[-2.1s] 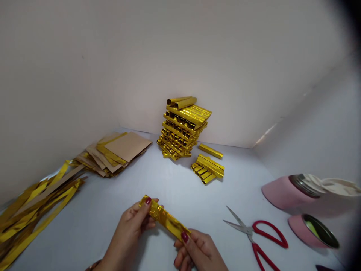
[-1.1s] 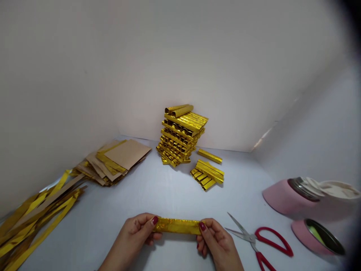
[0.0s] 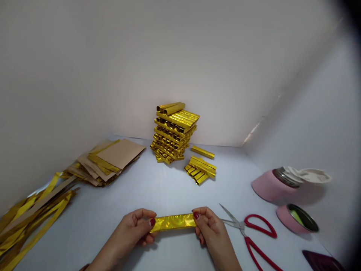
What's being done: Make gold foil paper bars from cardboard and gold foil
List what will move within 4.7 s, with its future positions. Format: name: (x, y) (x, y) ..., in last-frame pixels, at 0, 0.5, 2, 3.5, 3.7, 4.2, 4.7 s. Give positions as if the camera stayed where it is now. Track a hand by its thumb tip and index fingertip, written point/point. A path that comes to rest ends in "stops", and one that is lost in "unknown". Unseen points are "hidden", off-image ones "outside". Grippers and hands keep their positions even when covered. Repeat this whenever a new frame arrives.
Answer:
gold foil paper piece: (174, 222) (170, 230) (173, 231) (163, 232) (163, 232) (166, 234) (169, 236)
left hand: (160, 219)/(156, 218) (150, 228)/(155, 226) (161, 267)/(173, 239) (150, 251)/(156, 233) (148, 249)/(154, 234) (150, 250)/(154, 231) (147, 238)/(157, 235)
right hand: (193, 211)/(192, 214) (192, 221)/(187, 225) (179, 264)/(177, 223) (177, 263)/(172, 233) (178, 259)/(172, 233) (184, 265)/(181, 238) (190, 246)/(184, 244)

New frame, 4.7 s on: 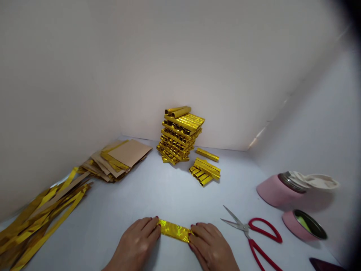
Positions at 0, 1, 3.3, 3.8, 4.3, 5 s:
gold foil paper piece: (174, 231) (173, 230) (163, 238) (163, 227) (162, 223) (167, 229)
left hand: (154, 231)/(163, 230) (158, 236)/(168, 234) (163, 226)/(166, 211) (158, 232)/(173, 224) (155, 230)/(166, 220) (161, 226)/(163, 230)

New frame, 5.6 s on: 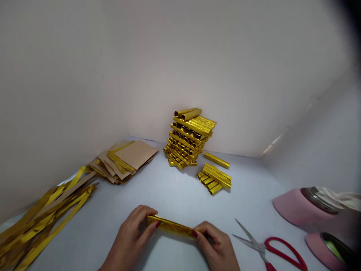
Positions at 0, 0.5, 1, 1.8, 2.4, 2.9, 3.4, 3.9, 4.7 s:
gold foil paper piece: (171, 226) (176, 227) (178, 228) (175, 233) (179, 231) (180, 232) (180, 232) (170, 234) (173, 234)
left hand: (159, 221)/(160, 218) (156, 217)/(157, 210) (159, 221)/(160, 222) (155, 234)/(169, 227) (170, 258)/(183, 239) (166, 253)/(183, 237) outside/(182, 238) (159, 268)/(166, 236) outside/(165, 241)
right hand: (194, 230)/(193, 241) (199, 220)/(200, 235) (199, 219)/(198, 227) (197, 225)/(196, 236) (192, 235)/(187, 220) (199, 255)/(190, 226) (189, 264)/(181, 233) (195, 261)/(183, 234) outside/(179, 238)

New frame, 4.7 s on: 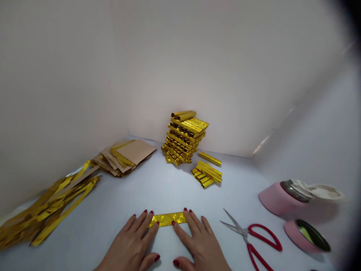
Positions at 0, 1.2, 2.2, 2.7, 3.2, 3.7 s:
left hand: (153, 252)/(160, 225) (156, 222)/(160, 220) (151, 229)/(161, 231) (153, 231)/(158, 236) (156, 228)/(156, 234) (154, 230)/(155, 239)
right hand: (177, 257)/(173, 222) (193, 223)/(186, 219) (192, 231)/(182, 223) (191, 231)/(184, 232) unknown

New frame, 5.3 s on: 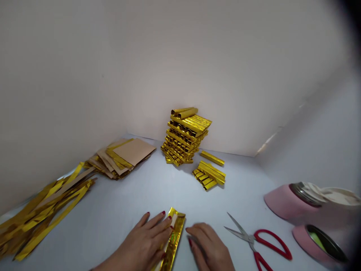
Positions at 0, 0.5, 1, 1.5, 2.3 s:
gold foil paper piece: (172, 241) (171, 240) (165, 244) (162, 244) (163, 240)
left hand: (159, 244)/(176, 230) (165, 246)/(164, 247) (154, 262)/(158, 254) (144, 269)/(155, 257) (146, 266)/(156, 251)
right hand: (191, 240)/(182, 240) (179, 249)/(176, 246) unknown

